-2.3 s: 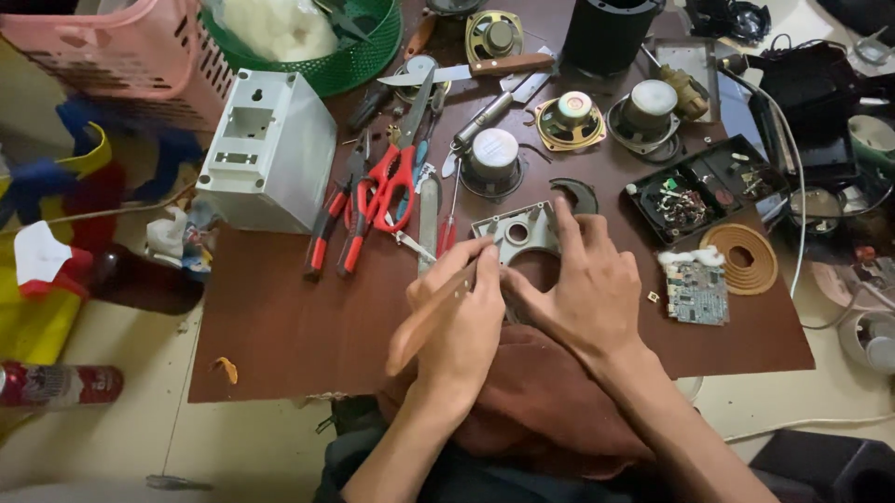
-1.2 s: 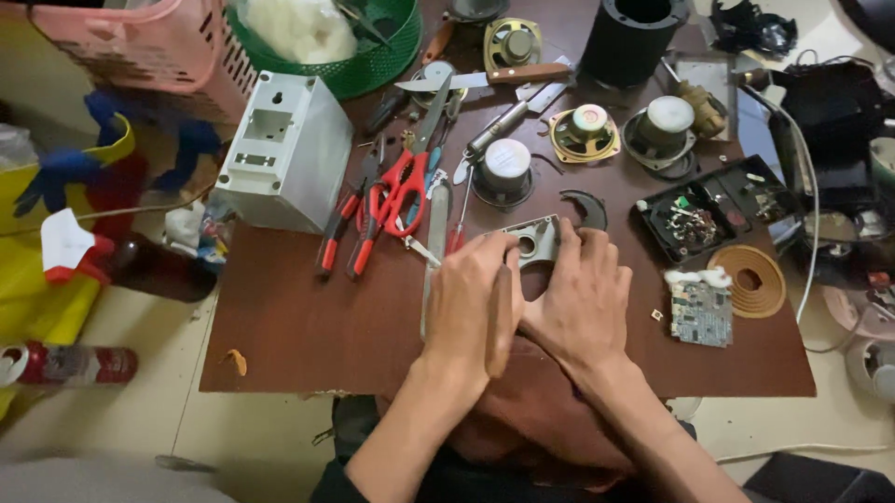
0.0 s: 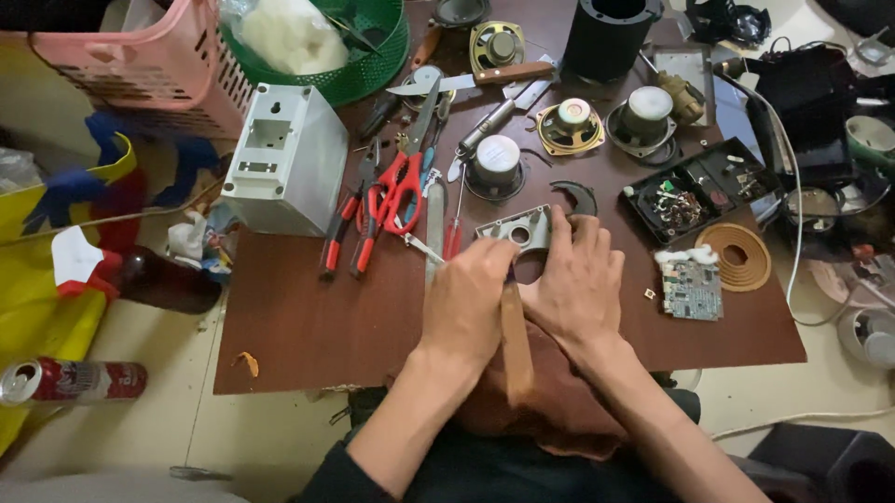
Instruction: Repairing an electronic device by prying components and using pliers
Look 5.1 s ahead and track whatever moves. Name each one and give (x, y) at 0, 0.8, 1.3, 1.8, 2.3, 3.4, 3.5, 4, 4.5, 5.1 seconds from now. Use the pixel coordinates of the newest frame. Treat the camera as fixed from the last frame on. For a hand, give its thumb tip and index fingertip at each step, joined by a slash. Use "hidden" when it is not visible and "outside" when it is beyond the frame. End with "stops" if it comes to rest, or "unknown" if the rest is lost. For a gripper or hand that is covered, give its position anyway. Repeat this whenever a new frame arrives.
left hand: (497, 281)/(517, 261) (499, 278)/(518, 254) (502, 286)/(516, 260) (518, 282)/(522, 258) (507, 274)/(517, 260) (512, 266)/(522, 254) (519, 271)/(522, 254) (511, 255)/(520, 252) stops
right hand: (513, 275)/(559, 210) (503, 277)/(560, 210) (512, 270)/(560, 210) (523, 260)/(564, 205) (517, 260)/(560, 208) (539, 259)/(564, 206) (538, 261)/(563, 209) (544, 264)/(558, 210) (538, 264)/(559, 207) (547, 265)/(558, 209)

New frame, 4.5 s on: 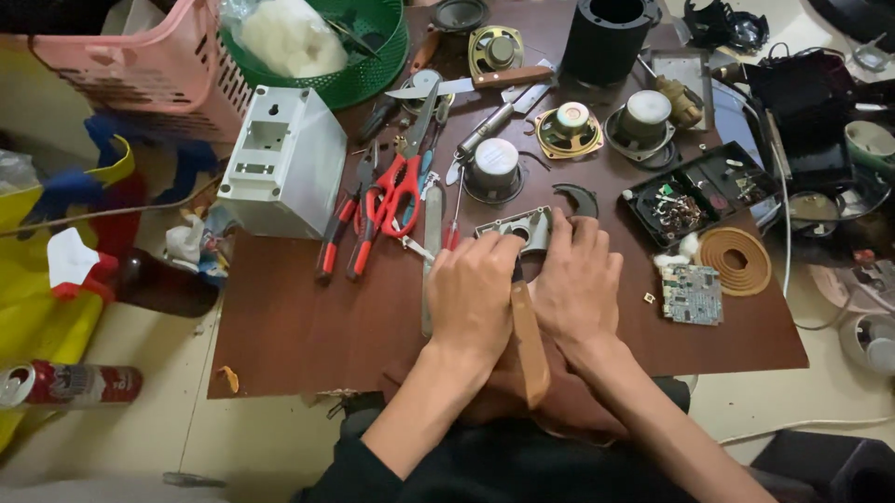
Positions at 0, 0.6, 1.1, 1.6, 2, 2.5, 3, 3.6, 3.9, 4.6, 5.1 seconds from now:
wooden-handled knife: (524, 314) (524, 321) (515, 311) (519, 316) (526, 317) (503, 312) (520, 315) (515, 314) (515, 314) (407, 308) (435, 292)
gray speaker front panel: (527, 254) (528, 254) (528, 254) (527, 254) (527, 254) (528, 254) (529, 254) (530, 253) (530, 254) (553, 243) (564, 238)
curved black plastic piece: (580, 194) (580, 194) (580, 194) (580, 194) (580, 194) (580, 194) (580, 194) (580, 194) (580, 194) (548, 173) (547, 172)
left hand: (509, 261)/(520, 252) (508, 263)/(519, 256) (509, 251)/(510, 243) (508, 252)/(511, 241) (511, 250)/(512, 240) (520, 239)/(508, 234) (516, 246)/(511, 240) (508, 251)/(510, 237) (509, 248)/(513, 236) (476, 249)/(480, 235) (497, 255)/(509, 246)
right hand: (536, 267)/(558, 210) (545, 268)/(557, 212) (510, 268)/(560, 213) (513, 266)/(560, 211) (518, 267)/(562, 211) (517, 267)/(561, 214) (511, 266)/(559, 213) (509, 264)/(559, 211) (510, 266)/(561, 210) (517, 288)/(531, 200) (499, 276)/(520, 209)

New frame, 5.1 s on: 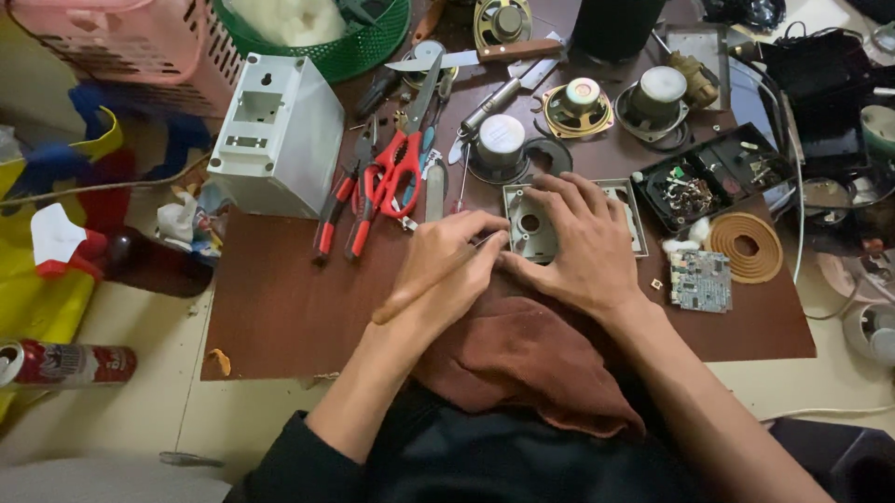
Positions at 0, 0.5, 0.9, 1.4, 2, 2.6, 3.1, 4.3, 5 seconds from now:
wooden-handled knife: (436, 275) (472, 269) (457, 282) (505, 219) (489, 266) (525, 265) (531, 274) (472, 286) (483, 294)
gray speaker front panel: (571, 221) (568, 221) (568, 221) (568, 220) (545, 241) stops
left hand: (501, 238)/(514, 228) (494, 257)/(504, 254) (509, 248)/(515, 245) (517, 216)/(509, 229) (539, 210)/(545, 209) (529, 224)/(531, 216) (528, 231)/(531, 223) (530, 233)/(537, 230) (529, 249)/(537, 243)
right hand: (502, 260)/(526, 189) (505, 262)/(517, 202) (507, 261)/(518, 199) (511, 265)/(517, 196) (539, 251)/(560, 213) (547, 237)/(564, 213) (530, 240)/(562, 215) (520, 264)/(556, 213) (517, 271)/(548, 208)

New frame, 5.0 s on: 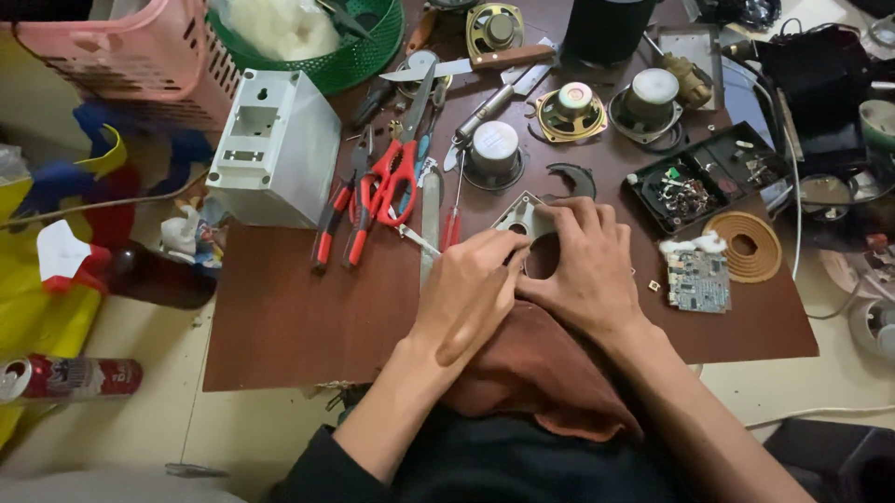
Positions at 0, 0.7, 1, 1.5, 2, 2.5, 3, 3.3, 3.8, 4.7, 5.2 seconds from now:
wooden-handled knife: (478, 300) (542, 309) (488, 298) (524, 303) (503, 301) (509, 289) (503, 285) (486, 300) (485, 273) (495, 258) (538, 253)
left hand: (523, 254)/(531, 248) (532, 255)/(535, 243) (521, 248)/(534, 243) (523, 249)/(533, 237) (521, 244)/(534, 239) (523, 234)/(532, 226) (523, 233)/(529, 227) (525, 231)/(529, 219) (525, 225)/(532, 221) (536, 226)/(535, 227) (539, 225)/(541, 216)
right hand: (513, 276)/(542, 213) (534, 257)/(544, 211) (527, 263)/(544, 214) (523, 261)/(544, 215) (525, 262)/(546, 213) (519, 260)/(547, 210) (543, 232)/(550, 154) (539, 210)/(536, 168) (538, 245)/(573, 205) (539, 240)/(582, 217) (548, 243)/(585, 219)

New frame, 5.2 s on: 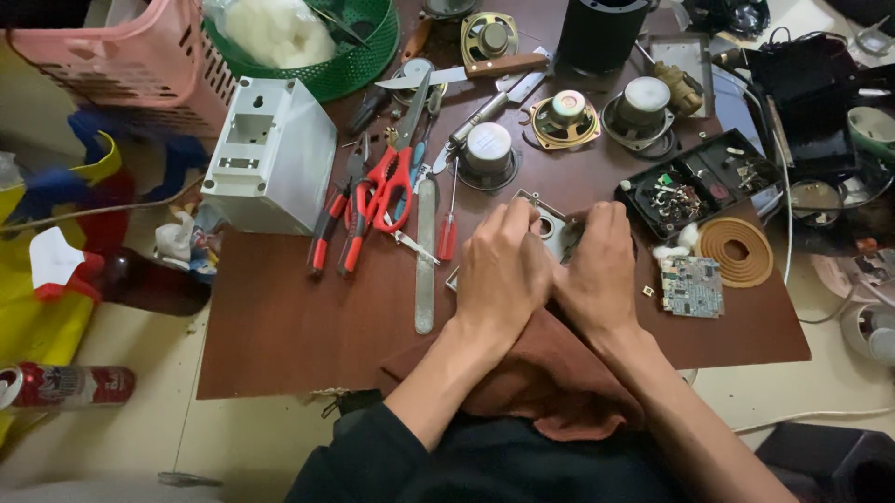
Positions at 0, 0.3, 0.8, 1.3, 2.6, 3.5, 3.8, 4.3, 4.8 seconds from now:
wooden-handled knife: (533, 258) (523, 265) (538, 278) (543, 283) (547, 292) (504, 231) (470, 213) (483, 180) (475, 190)
left hand: (533, 231)/(535, 222) (534, 236)/(534, 227) (544, 255)/(549, 239) (527, 259)/(543, 235) (549, 251)/(557, 244) (526, 225)/(524, 227) (520, 220)/(527, 218) (528, 214)/(530, 219) (543, 202)/(543, 204)
right hand: (543, 248)/(579, 224) (538, 247)/(578, 225) (549, 244)/(579, 227) (543, 251)/(576, 225) (559, 253)/(573, 222) (538, 248)/(562, 214) stops

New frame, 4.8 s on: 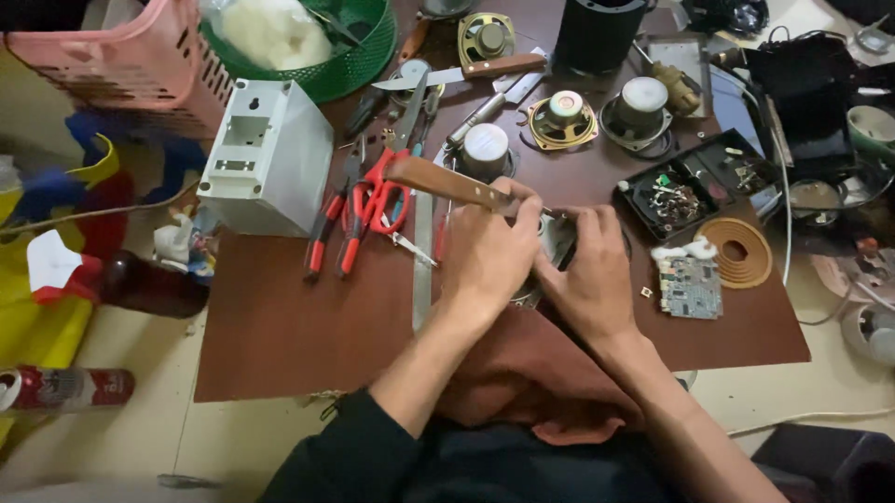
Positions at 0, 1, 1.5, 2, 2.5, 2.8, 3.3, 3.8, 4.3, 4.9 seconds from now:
wooden-handled knife: (468, 193) (491, 268) (496, 219) (482, 216) (491, 218) (476, 211) (488, 216) (493, 217) (494, 219) (482, 220)
left hand: (537, 203)/(537, 205) (529, 234)/(533, 231) (543, 213)/(539, 215) (531, 209)/(532, 210) (533, 210)/(533, 213) (535, 207)/(535, 208) (533, 212)/(534, 212) (529, 207)/(529, 207) (531, 211)/(529, 212) (522, 210)/(522, 209)
right hand: (540, 255)/(563, 216) (539, 242)/(567, 201) (541, 243)/(585, 201) (537, 241)/(577, 208) (539, 244)/(574, 210) (540, 244)/(577, 204) (540, 248)/(571, 206) stops

